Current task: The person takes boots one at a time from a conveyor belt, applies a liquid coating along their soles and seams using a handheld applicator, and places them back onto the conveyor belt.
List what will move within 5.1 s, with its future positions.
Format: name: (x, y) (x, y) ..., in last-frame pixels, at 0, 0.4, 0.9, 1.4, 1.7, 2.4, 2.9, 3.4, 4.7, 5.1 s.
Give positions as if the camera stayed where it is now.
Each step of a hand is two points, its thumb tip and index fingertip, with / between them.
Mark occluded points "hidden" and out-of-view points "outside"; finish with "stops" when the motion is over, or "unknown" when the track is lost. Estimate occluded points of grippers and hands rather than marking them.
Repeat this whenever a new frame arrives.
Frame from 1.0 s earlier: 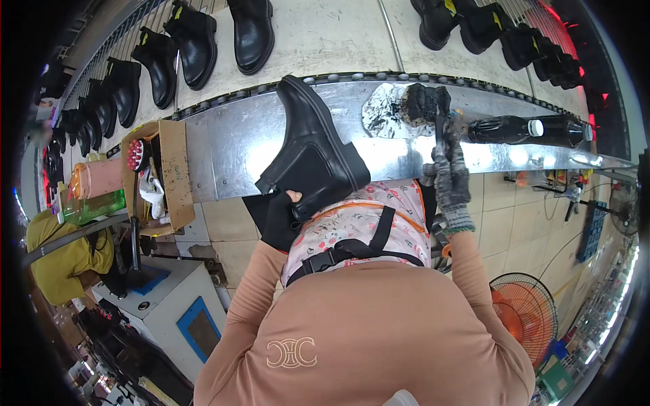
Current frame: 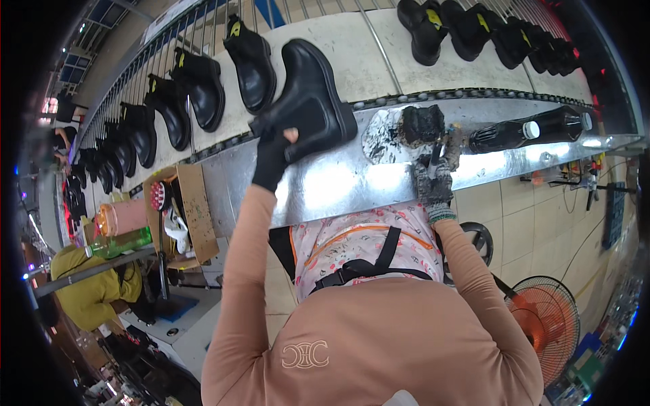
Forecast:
black leather ankle boot: (308, 105) (318, 40) (331, 46) stops
black leather ankle boot: (252, 67) (252, 67) (253, 66) (261, 91) (276, 148) (288, 166) (283, 164) (287, 175) (282, 169) (266, 158)
black and white applicator pen: (436, 155) (432, 161) (432, 168) (429, 161) (428, 160) (424, 177) (421, 165) (405, 170) (344, 159) (313, 160)
left hand: (294, 131)/(287, 117) (322, 43)/(295, 29) (259, 60)/(234, 68) (260, 79)/(250, 79) (284, 151)/(262, 134) (250, 98)/(281, 104) (219, 110)/(260, 124) (193, 211)/(260, 184) (186, 191)/(254, 171) (175, 161)/(220, 152)
right hand: (417, 166)/(424, 160) (415, 170)/(421, 163) (416, 172)/(419, 168) (413, 169)/(418, 162) (413, 167)/(417, 160) (414, 189)/(429, 171) (415, 180)/(430, 155) (429, 188)/(419, 168) (370, 213)/(349, 171) (329, 198)/(313, 173)

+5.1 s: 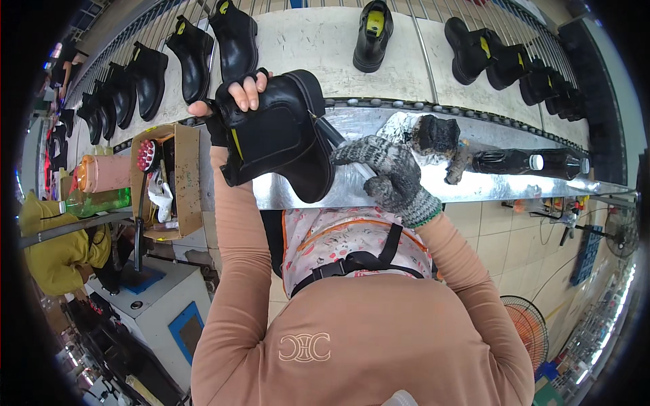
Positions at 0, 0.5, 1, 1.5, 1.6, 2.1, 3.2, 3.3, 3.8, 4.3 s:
black leather ankle boot: (280, 134) (268, 129) (264, 129) (276, 127) (272, 128) (278, 134) (323, 159) (323, 158) (313, 161) (319, 162)
black and white applicator pen: (343, 146) (340, 158) (351, 173) (365, 174) (364, 172) (382, 154) (372, 157) (369, 160) (361, 178) (377, 188)
left hand: (181, 117)/(237, 117) (178, 105)/(221, 101) (176, 107)/(213, 100) (185, 95)/(211, 86) (192, 97)/(214, 90) (229, 119)/(207, 116) (315, 201)/(286, 180) (316, 204)/(287, 181) (305, 215)/(294, 195) (313, 220)/(304, 193)
right hand: (353, 187)/(339, 159) (352, 178)/(338, 167) (362, 176)/(348, 176) (380, 173)/(361, 172) (394, 162)/(363, 169) (388, 166)/(385, 151) (379, 160)/(366, 156) (381, 165)/(365, 161) (365, 189)/(359, 178) (388, 203)/(377, 185)

